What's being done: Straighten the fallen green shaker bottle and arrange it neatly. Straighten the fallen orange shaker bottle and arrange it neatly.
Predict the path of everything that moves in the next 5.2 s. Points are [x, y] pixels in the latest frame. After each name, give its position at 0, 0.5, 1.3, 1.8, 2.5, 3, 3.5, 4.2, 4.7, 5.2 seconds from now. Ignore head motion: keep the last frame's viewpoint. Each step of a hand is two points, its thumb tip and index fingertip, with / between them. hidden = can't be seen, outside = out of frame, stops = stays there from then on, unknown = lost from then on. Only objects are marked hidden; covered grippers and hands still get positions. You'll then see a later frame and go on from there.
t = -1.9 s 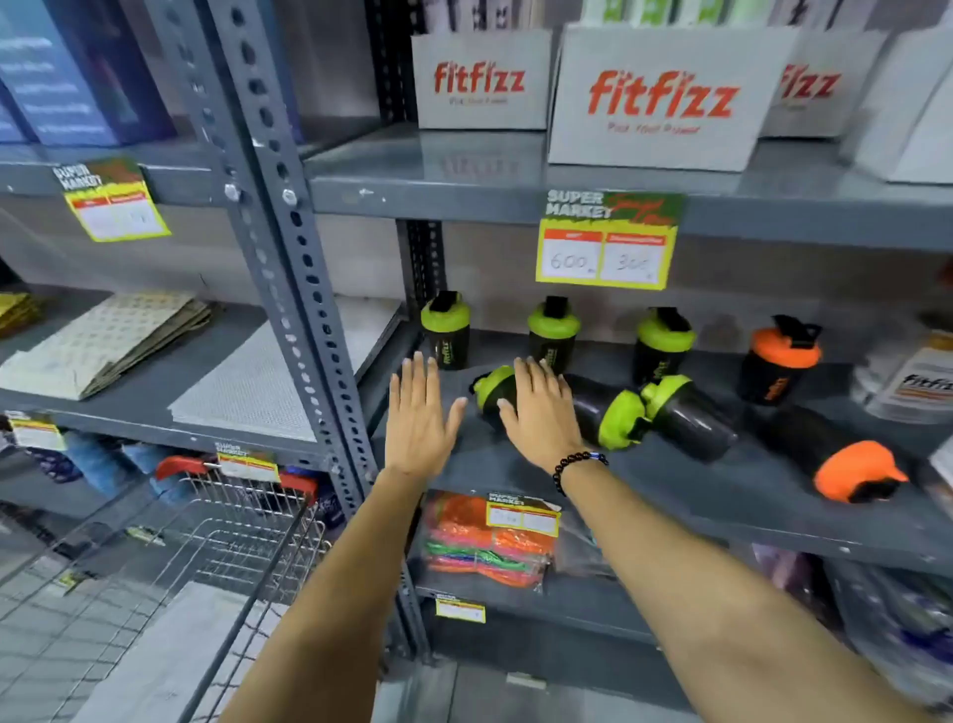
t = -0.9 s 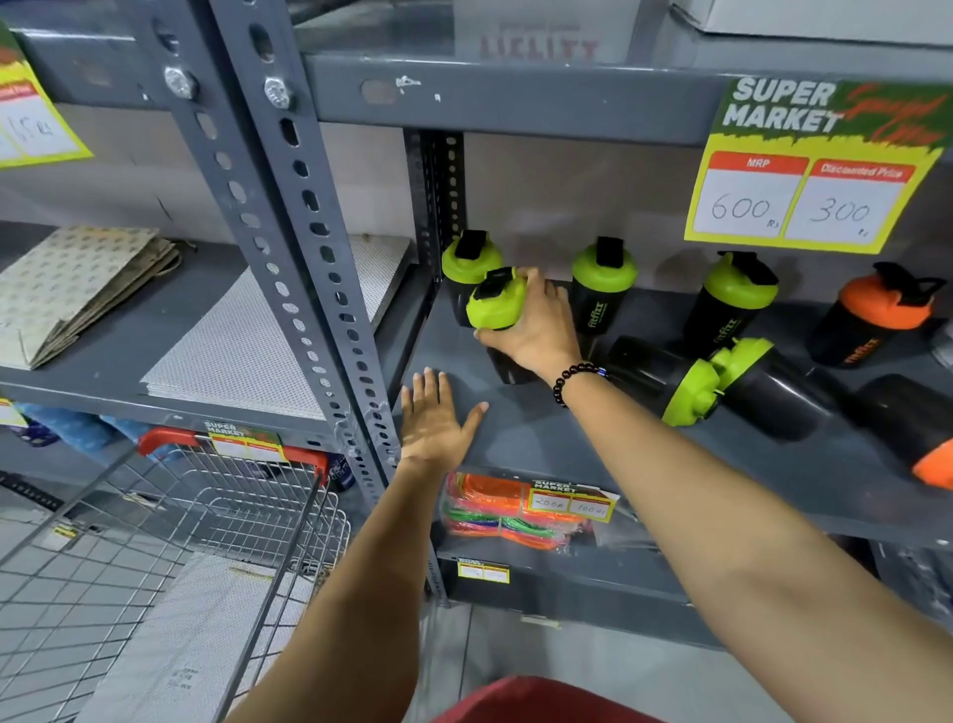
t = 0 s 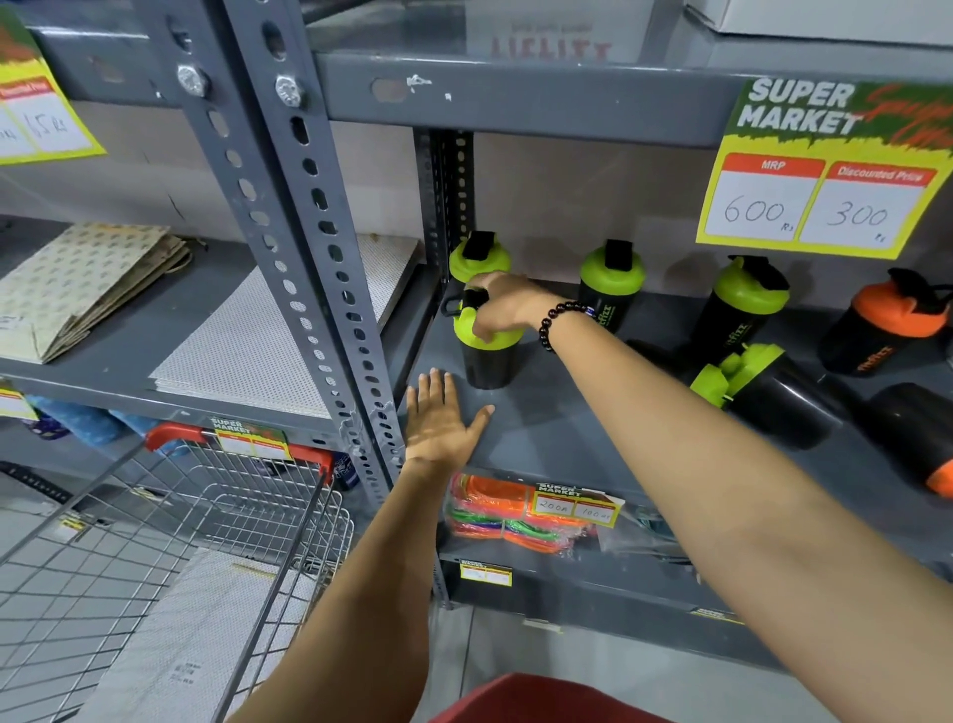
black shaker bottle with green lid: [685, 376] [685, 376] [685, 376] [652, 371] [641, 342] [621, 353] stops
black shaker bottle with green lid: [782, 395] [782, 395] [782, 395] [782, 395] [782, 395] [782, 395] [782, 395] [782, 385] [784, 368] [783, 372]
left hand: [487, 404]/[443, 370] [487, 404]/[443, 370] [488, 402]/[445, 372] [562, 414]/[529, 374] [572, 410]/[537, 372] [572, 408]/[539, 371] [575, 410]/[542, 373] [715, 433]/[674, 392] stops
right hand: [487, 332]/[470, 298] [507, 330]/[472, 279] [480, 363]/[486, 275] [637, 389]/[662, 324] [634, 348]/[666, 298] [594, 309]/[636, 310] [603, 292]/[647, 310] [758, 414]/[785, 342] [774, 390]/[812, 340] [857, 362]/[853, 335]

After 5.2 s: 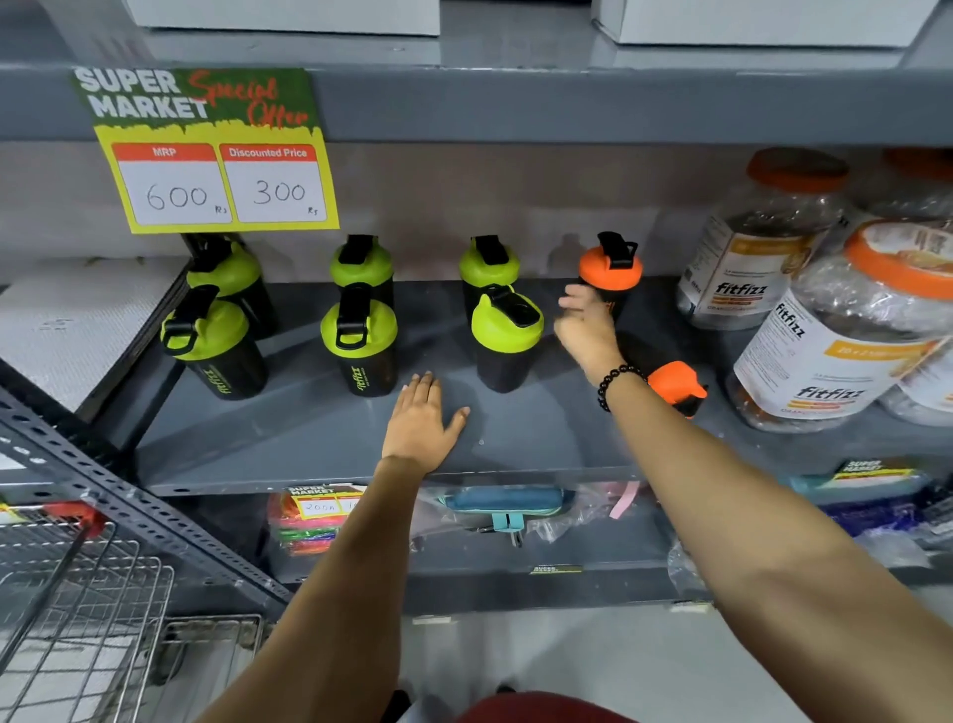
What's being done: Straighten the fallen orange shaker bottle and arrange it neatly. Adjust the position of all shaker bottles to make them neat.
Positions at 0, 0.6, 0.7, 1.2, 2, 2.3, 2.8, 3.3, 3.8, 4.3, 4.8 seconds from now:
black shaker bottle with orange lid: [664, 380] [664, 380] [664, 380] [664, 380] [664, 380] [632, 375] [652, 360] [643, 346] [650, 345] [655, 344] [644, 342]
left hand: [462, 405]/[432, 374] [462, 405]/[433, 374] [462, 405]/[433, 374] [461, 406]/[433, 375] [474, 407]/[448, 386] [552, 421]/[531, 396] [572, 416]/[544, 382] [574, 415]/[545, 380] [566, 409]/[545, 388] [524, 395]/[466, 358] [525, 384]/[480, 366]
right hand: [552, 319]/[557, 296] [501, 309]/[469, 296] [504, 311]/[469, 305] [476, 309]/[495, 281] [517, 310]/[528, 274] [621, 376]/[639, 326] [638, 373]/[671, 323] [632, 296]/[677, 304] [716, 291]/[708, 322] [632, 388]/[665, 350] [612, 383]/[646, 355]

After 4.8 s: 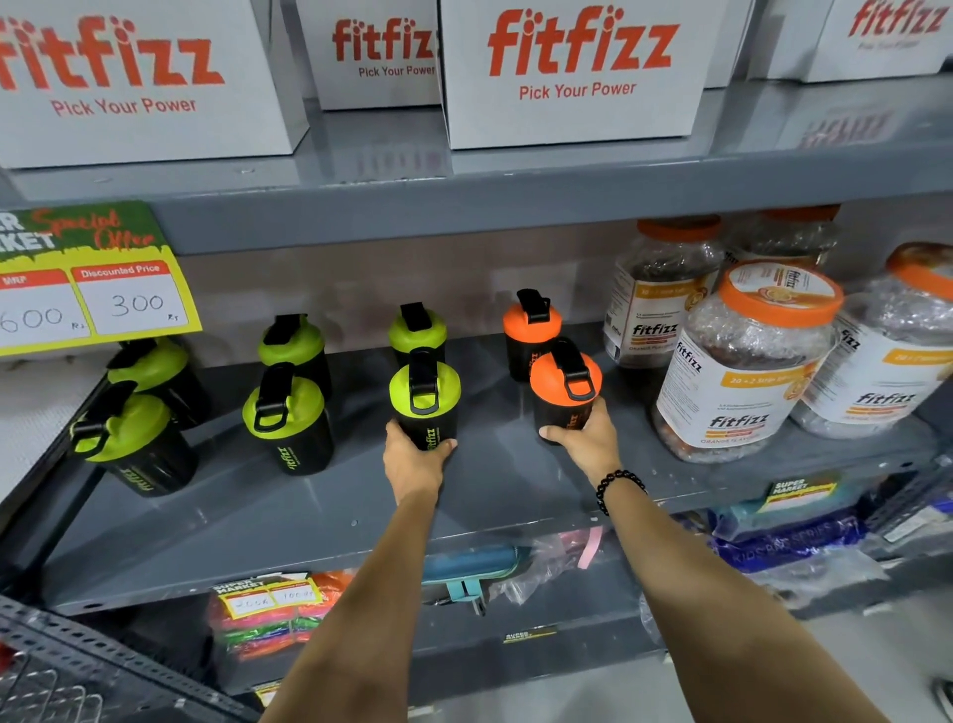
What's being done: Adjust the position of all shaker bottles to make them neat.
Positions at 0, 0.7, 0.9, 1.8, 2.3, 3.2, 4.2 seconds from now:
black shaker bottle with green lid: [137, 441] [137, 441] [137, 441] [137, 441] [137, 441] [125, 443] [118, 448]
black shaker bottle with green lid: [290, 422] [290, 422] [290, 422] [290, 422] [290, 422] [281, 427] [274, 437]
left hand: [458, 443]/[414, 430] [460, 456]/[413, 436] [460, 455]/[414, 437] [387, 491]/[336, 456] [174, 510]/[129, 492] [153, 478]/[110, 466] [147, 486]/[105, 474]
right hand: [542, 433]/[573, 401] [544, 448]/[575, 410] [547, 444]/[575, 412] [506, 476]/[545, 452] [302, 485]/[359, 450] [255, 468]/[310, 432] [249, 478]/[301, 438]

